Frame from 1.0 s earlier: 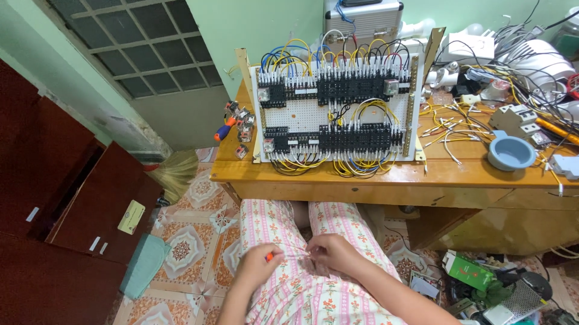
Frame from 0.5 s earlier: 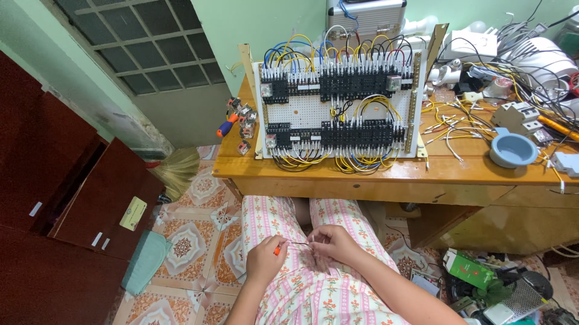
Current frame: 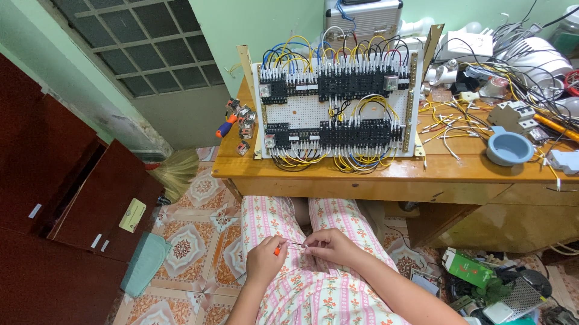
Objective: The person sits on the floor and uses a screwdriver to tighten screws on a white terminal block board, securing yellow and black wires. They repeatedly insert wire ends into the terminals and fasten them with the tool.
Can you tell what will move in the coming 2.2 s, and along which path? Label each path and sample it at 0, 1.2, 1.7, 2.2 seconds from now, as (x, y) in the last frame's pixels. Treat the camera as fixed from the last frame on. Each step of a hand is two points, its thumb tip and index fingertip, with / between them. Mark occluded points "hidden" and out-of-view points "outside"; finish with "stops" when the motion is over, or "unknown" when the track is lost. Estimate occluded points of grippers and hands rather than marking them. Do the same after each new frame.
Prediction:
right hand: (306, 251)/(303, 247) (311, 235)/(309, 237) (313, 232)/(308, 233) (311, 236)/(308, 236)

